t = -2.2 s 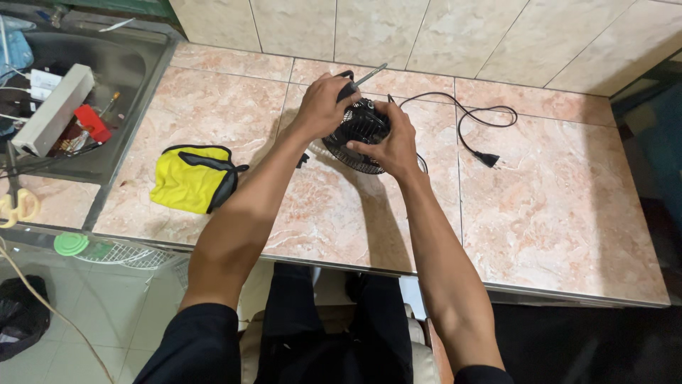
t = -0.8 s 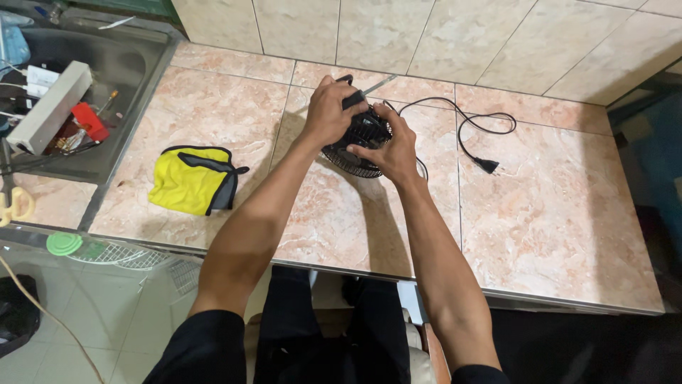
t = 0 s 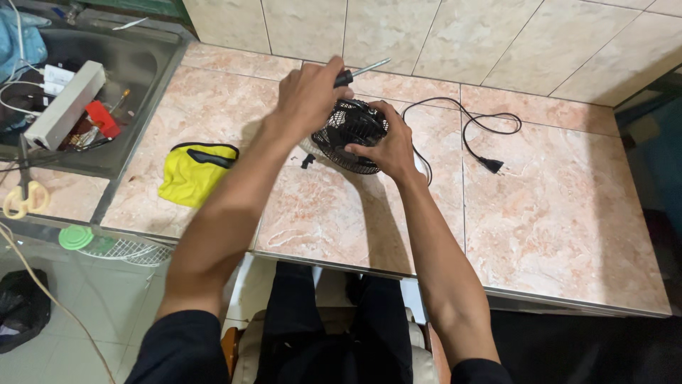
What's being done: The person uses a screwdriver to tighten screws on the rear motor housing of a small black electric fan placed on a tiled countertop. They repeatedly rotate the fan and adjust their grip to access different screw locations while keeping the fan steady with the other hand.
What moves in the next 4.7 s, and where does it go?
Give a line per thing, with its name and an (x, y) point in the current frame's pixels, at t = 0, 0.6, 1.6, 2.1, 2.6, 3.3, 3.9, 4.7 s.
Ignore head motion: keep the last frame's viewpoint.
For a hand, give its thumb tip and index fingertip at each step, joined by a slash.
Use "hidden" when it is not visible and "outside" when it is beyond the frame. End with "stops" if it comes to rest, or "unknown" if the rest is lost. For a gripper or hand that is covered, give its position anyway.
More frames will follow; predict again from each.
black-handled screwdriver: (353, 75) (359, 76) (373, 73) (371, 71) (381, 79) (384, 81) (378, 76) (389, 86)
left hand: (350, 93)/(336, 79) (363, 82)/(354, 68) (368, 78)/(380, 52) (369, 76)/(377, 51) (378, 85)/(396, 61) (402, 72)/(409, 53) (385, 59)/(396, 41) (392, 88)/(419, 72)

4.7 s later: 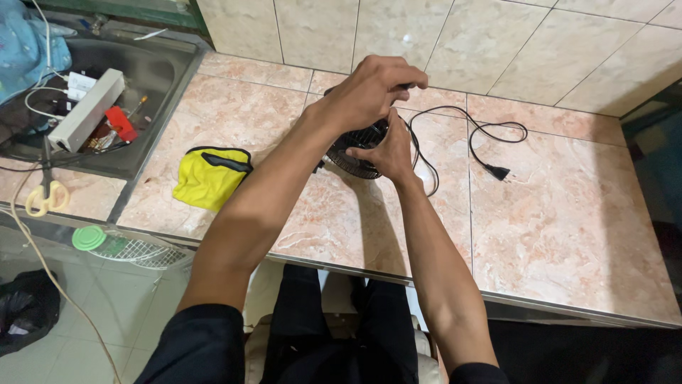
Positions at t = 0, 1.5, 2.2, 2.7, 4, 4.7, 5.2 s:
black-handled screwdriver: (395, 92) (382, 92) (383, 97) (387, 95) (375, 94) (371, 100) (376, 100)
left hand: (398, 93)/(424, 78) (383, 102)/(381, 82) (382, 98)/(383, 92) (384, 99)/(382, 91) (372, 101)/(371, 92) (365, 110)/(364, 100) (374, 100)/(372, 98)

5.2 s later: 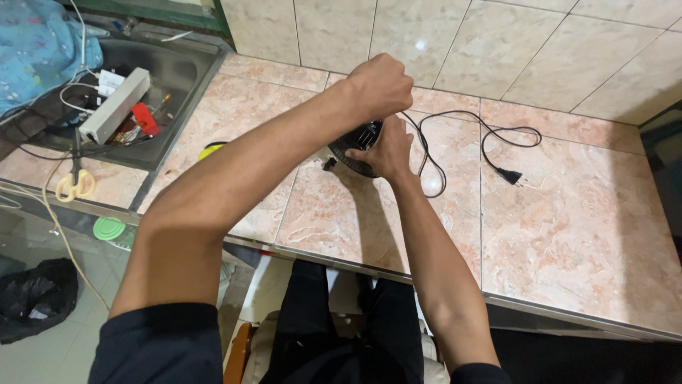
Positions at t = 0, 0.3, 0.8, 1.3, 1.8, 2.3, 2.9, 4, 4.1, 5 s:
black-handled screwdriver: (385, 99) (382, 97) (370, 96) (366, 96) (327, 69) (355, 90) (367, 99) (362, 103) (364, 105) (362, 109)
left hand: (382, 99)/(380, 97) (378, 104)/(382, 95) (374, 100)/(373, 90) (369, 93)/(369, 91) (355, 82)/(336, 85) (378, 104)/(359, 102) (387, 112)/(366, 111) (382, 111)/(361, 113) stops
right hand: (347, 157)/(375, 116) (346, 156)/(374, 117) (345, 157)/(373, 120) (348, 154)/(378, 119) (354, 151)/(385, 118) (394, 131)/(392, 123) (398, 137)/(401, 135) (396, 133)/(396, 125) (394, 133)/(397, 128) (393, 138)/(397, 133)

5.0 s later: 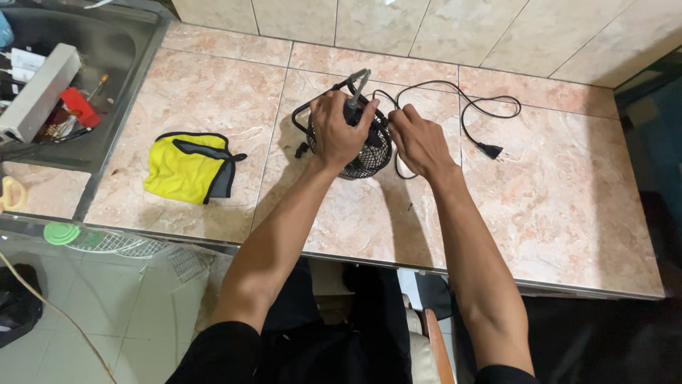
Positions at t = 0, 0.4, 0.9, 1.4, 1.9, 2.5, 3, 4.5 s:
small black electric fan: (353, 139) (350, 138) (363, 129) (372, 131) (379, 133) (381, 134) (377, 134) (368, 131)
black-handled screwdriver: (356, 98) (343, 95) (333, 90) (345, 122) (364, 121) (368, 118) (363, 114) (354, 112)
left hand: (377, 103)/(355, 107) (368, 97)/(345, 106) (353, 104)/(335, 104) (351, 129)/(352, 117) (370, 128)/(367, 120) (371, 125)/(370, 118) (360, 120)/(366, 115) (344, 116)/(352, 114)
right hand: (389, 127)/(393, 121) (381, 119)/(392, 139) (355, 159)/(386, 105) (375, 169)/(389, 112) (377, 168)/(391, 113) (376, 167)/(392, 115) (374, 168)/(388, 116) (367, 166)/(375, 110)

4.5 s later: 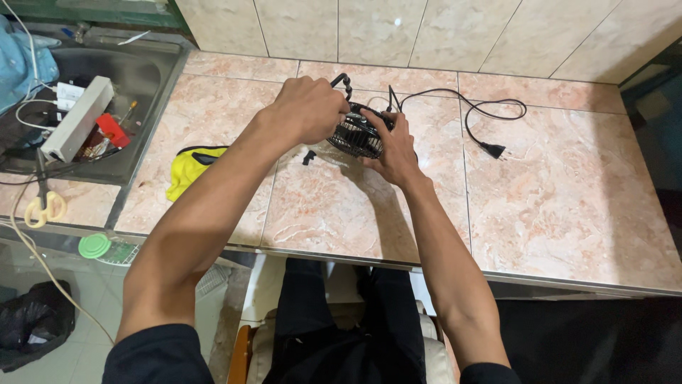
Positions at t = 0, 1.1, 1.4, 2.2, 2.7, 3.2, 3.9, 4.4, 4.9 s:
black-handled screwdriver: (342, 112) (357, 113) (359, 112) (356, 106) (363, 103) (357, 94) (363, 95) (369, 96) (372, 97)
left hand: (332, 116)/(341, 115) (354, 114)/(349, 113) (355, 114)/(349, 114) (347, 111)/(344, 101) (365, 107)/(353, 104) (357, 87)/(352, 82) (370, 99)/(357, 86) (374, 98)/(364, 90) (373, 101)/(370, 90)
right hand: (362, 165)/(364, 111) (362, 167)/(367, 114) (362, 166)/(369, 116) (361, 165)/(364, 112) (361, 160)/(370, 109) (362, 159)/(367, 102) (361, 160)/(369, 104) stops

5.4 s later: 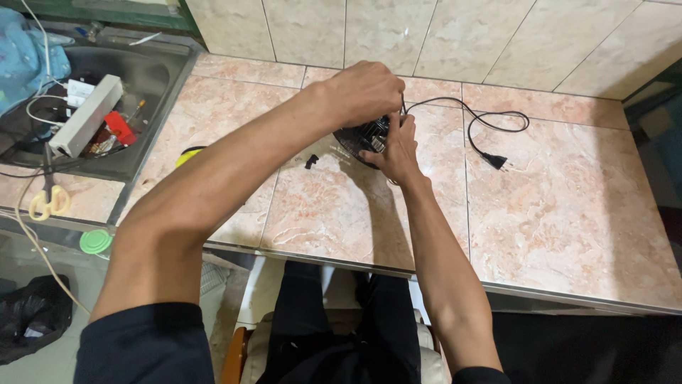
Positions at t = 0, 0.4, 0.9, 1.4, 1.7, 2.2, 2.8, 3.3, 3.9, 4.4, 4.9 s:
black-handled screwdriver: (378, 102) (379, 100) (374, 102) (366, 105) (362, 101) (361, 100) (361, 101) (363, 98) (361, 101) (348, 74) (361, 103)
left hand: (385, 110)/(381, 102) (383, 98)/(379, 95) (375, 117)/(372, 102) (367, 106)/(367, 103) (363, 102)/(357, 98) (365, 99)/(358, 93) (364, 100)/(359, 99) (359, 105)/(354, 95) (357, 102)/(351, 99) (344, 100)/(340, 74) (360, 121)/(356, 107)
right hand: (361, 158)/(387, 106) (359, 164)/(372, 114) (358, 165)/(372, 117) (359, 163)/(377, 108) stops

